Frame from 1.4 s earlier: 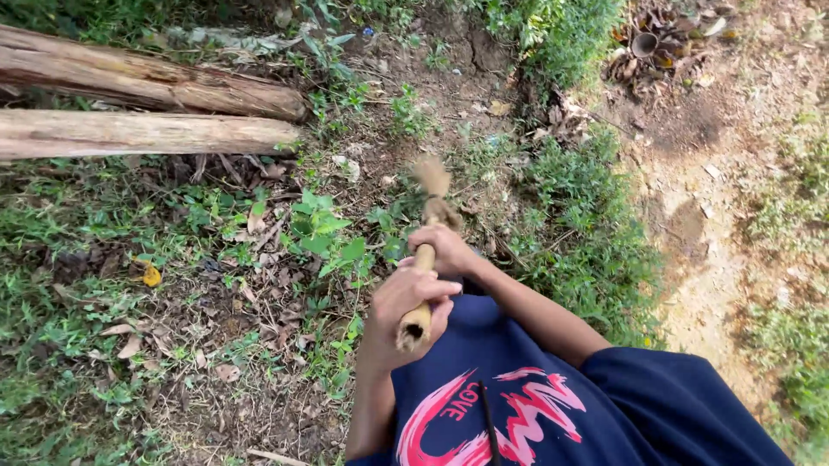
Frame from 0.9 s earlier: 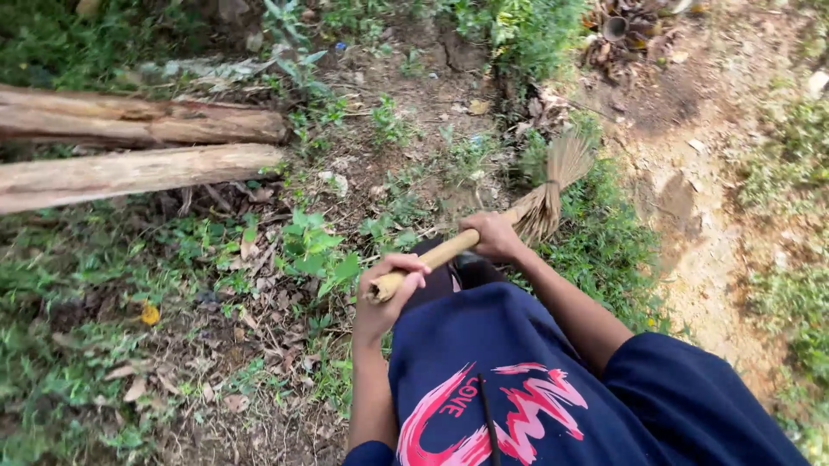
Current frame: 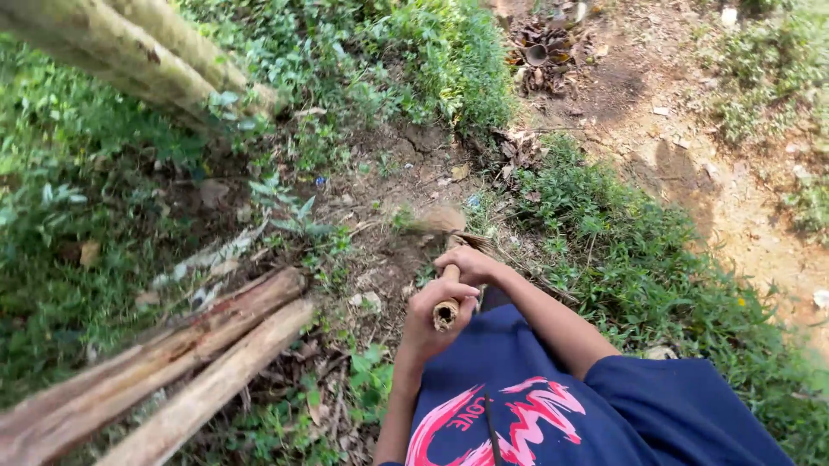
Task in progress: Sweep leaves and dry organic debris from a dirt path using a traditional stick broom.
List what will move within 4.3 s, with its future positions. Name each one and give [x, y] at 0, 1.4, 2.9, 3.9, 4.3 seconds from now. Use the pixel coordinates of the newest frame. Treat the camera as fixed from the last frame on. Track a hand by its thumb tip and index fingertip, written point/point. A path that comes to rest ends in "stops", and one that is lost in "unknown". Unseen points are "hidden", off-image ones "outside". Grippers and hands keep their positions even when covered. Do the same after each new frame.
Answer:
stick broom with bamboo handle: [452, 265] [510, 161] [516, 161] [540, 224] [550, 279]
left hand: [471, 300]/[469, 291] [520, 150]/[527, 131] [500, 197]/[522, 191] [538, 229]/[561, 223] [528, 262]/[536, 266]
right hand: [448, 285]/[448, 274] [483, 188]/[487, 175] [489, 158]/[496, 162] [509, 214]/[524, 214] [538, 258]/[544, 265]

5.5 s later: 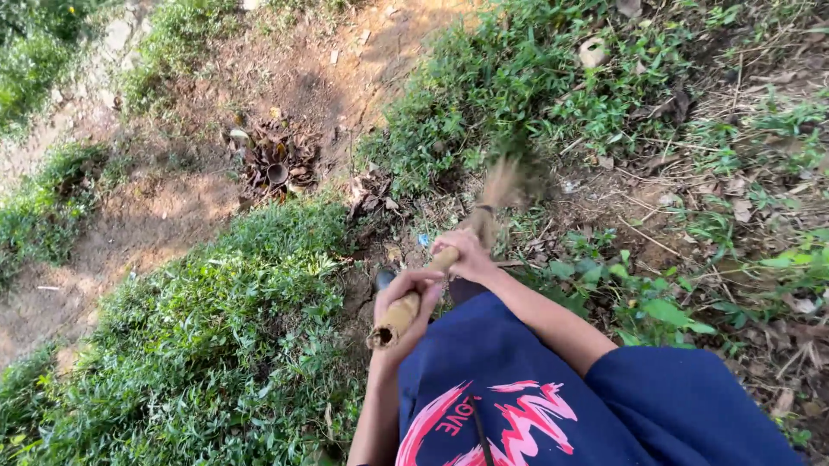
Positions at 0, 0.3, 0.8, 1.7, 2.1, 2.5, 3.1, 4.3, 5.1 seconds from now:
stick broom with bamboo handle: [449, 254] [349, 268] [344, 266] [294, 296] [293, 288] [228, 309] [249, 290] [236, 261] [156, 246]
heap of dry leaves and twigs: [370, 195] [370, 195] [370, 195] [370, 195] [370, 195] [177, 236] [215, 228] [197, 191] [94, 168]
left hand: [442, 285]/[443, 274] [363, 298]/[360, 287] [302, 315]/[297, 311] [251, 353]/[239, 344] [281, 320]/[276, 312] [203, 371]/[186, 356] [258, 326]/[249, 316] [212, 280]/[210, 270] [94, 278]/[82, 264]
right hand: [441, 262]/[434, 249] [339, 279]/[339, 270] [347, 258]/[349, 253] [301, 299]/[307, 291] [304, 299]/[296, 285] [243, 309]/[249, 301] [258, 294]/[261, 287] [252, 269]/[261, 264] [182, 256]/[196, 251]

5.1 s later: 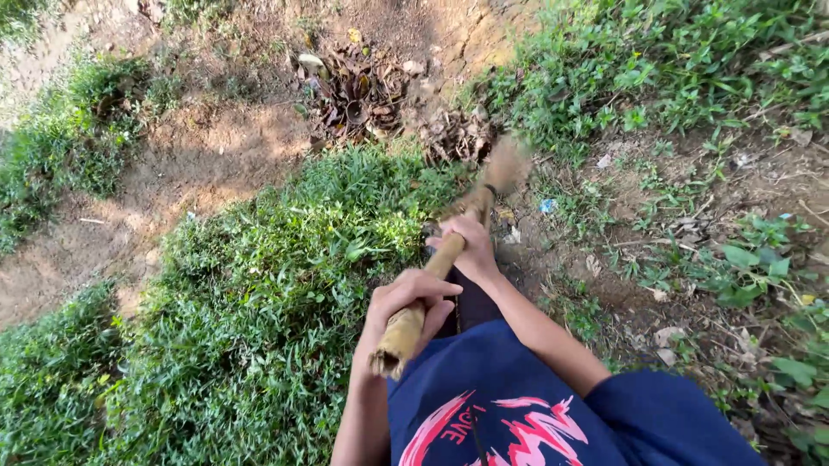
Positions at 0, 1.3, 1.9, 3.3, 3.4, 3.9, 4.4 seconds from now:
stick broom with bamboo handle: [455, 242] [441, 233] [436, 201] [366, 185] [361, 194] [392, 222] [375, 199]
heap of dry leaves and twigs: [459, 137] [480, 136] [429, 118] [358, 109] [347, 106] [371, 95] [371, 95]
left hand: [456, 304]/[455, 287] [480, 285]/[482, 263] [464, 239]/[465, 226] [407, 229]/[402, 216] [399, 250]/[394, 237] [399, 257]/[395, 241] [384, 278]/[371, 256]
right hand: [428, 242]/[447, 238] [414, 238]/[427, 234] [430, 197]/[429, 203] [357, 196]/[358, 188] [354, 205]/[358, 200] [388, 229]/[392, 227] [365, 207]/[373, 201]

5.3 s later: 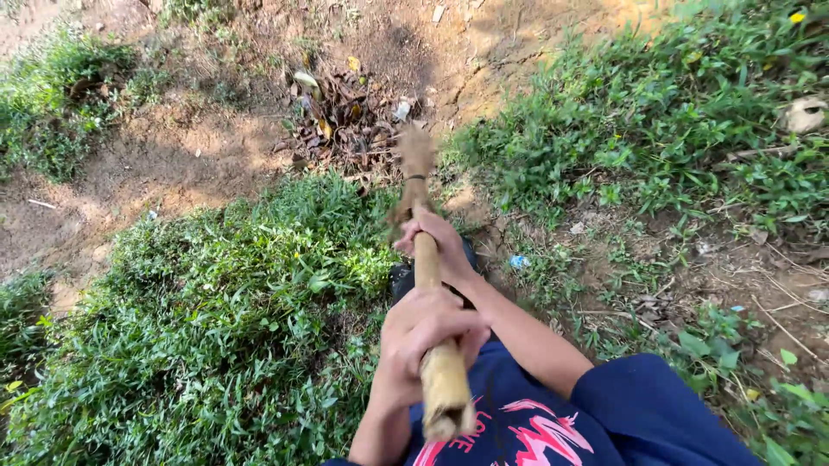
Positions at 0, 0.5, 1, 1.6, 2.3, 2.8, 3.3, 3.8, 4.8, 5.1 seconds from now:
stick broom with bamboo handle: [424, 239] [485, 243] [493, 255] [471, 234] [443, 218] [449, 248] [392, 224] [446, 239] [451, 142] [406, 80]
heap of dry leaves and twigs: [356, 127] [356, 127] [356, 127] [356, 127] [356, 127] [356, 127] [343, 113] [356, 128] stops
left hand: [484, 334]/[481, 317] [490, 293]/[494, 282] [517, 348]/[517, 336] [535, 303]/[541, 289] [459, 257]/[458, 244] [456, 288]/[454, 273] [464, 292]/[460, 272] [501, 290]/[498, 273] [460, 183]/[456, 170] [426, 97]/[417, 78]
right hand: [417, 228]/[410, 239] [458, 238]/[474, 236] [453, 253]/[474, 249] [440, 244]/[454, 237] [432, 229]/[437, 222] [431, 259]/[444, 253] [380, 235]/[382, 221] [431, 253]/[437, 242] [432, 150]/[438, 121] [403, 82]/[398, 83]

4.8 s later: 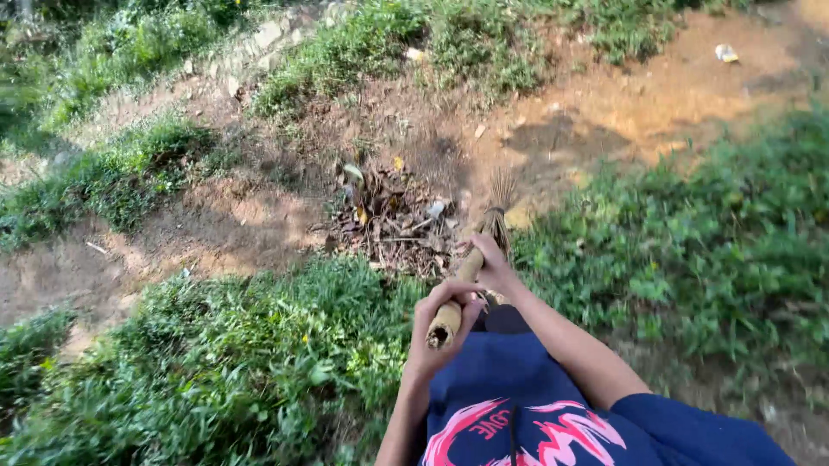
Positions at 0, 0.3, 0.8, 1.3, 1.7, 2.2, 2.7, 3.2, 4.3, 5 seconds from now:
stick broom with bamboo handle: [475, 256] [439, 192] [425, 86] [382, 32] outside [280, 7] outside [409, 32] [398, 72] [399, 35]
left hand: [479, 304]/[477, 290] [454, 213]/[447, 194] [447, 84]/[440, 69] outside outside outside outside outside [368, 23]/[370, 28] outside
right hand: [457, 258]/[465, 232] [438, 191]/[433, 191] [420, 84]/[412, 95] [388, 63]/[381, 66] [320, 38]/[311, 40] [303, 40]/[298, 51] outside/[369, 4] [431, 62]/[429, 71] [417, 94]/[416, 102] [426, 55]/[421, 62]

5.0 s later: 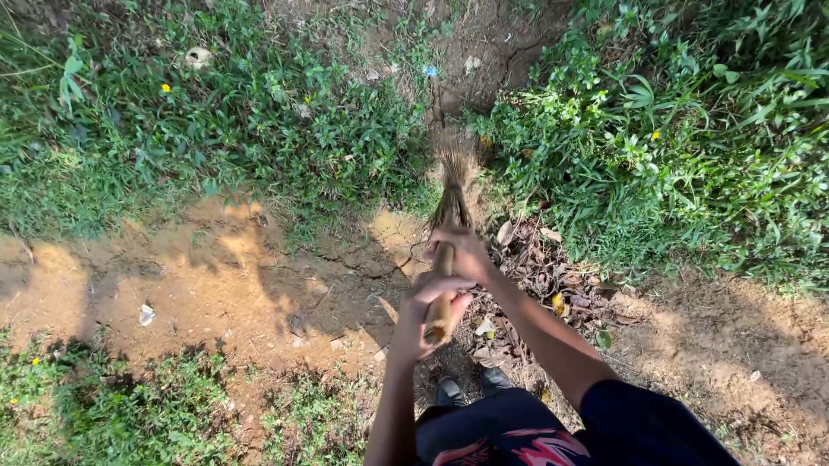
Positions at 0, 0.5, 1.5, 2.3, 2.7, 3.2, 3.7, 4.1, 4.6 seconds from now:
stick broom with bamboo handle: [446, 250] [467, 274] [457, 271] [465, 283] [472, 279] [483, 304] [446, 303] [452, 347] [420, 355]
heap of dry leaves and twigs: [538, 282] [536, 280] [541, 285] [540, 287] [561, 300] [556, 301] [540, 303] [533, 305] [518, 300]
left hand: [469, 298]/[468, 284] [476, 317]/[467, 316] [474, 315]/[475, 292] [461, 323]/[463, 318] [468, 338]/[466, 323] [484, 353]/[488, 329] [463, 344]/[461, 332] [436, 387]/[434, 366] [445, 390]/[439, 378]
right hand: [421, 250]/[431, 244] [453, 276]/[457, 262] [442, 271]/[442, 268] [451, 281]/[451, 279] [458, 270]/[451, 266] [460, 302]/[458, 293] [425, 310]/[424, 298] [437, 344]/[440, 340] [406, 367]/[402, 356]

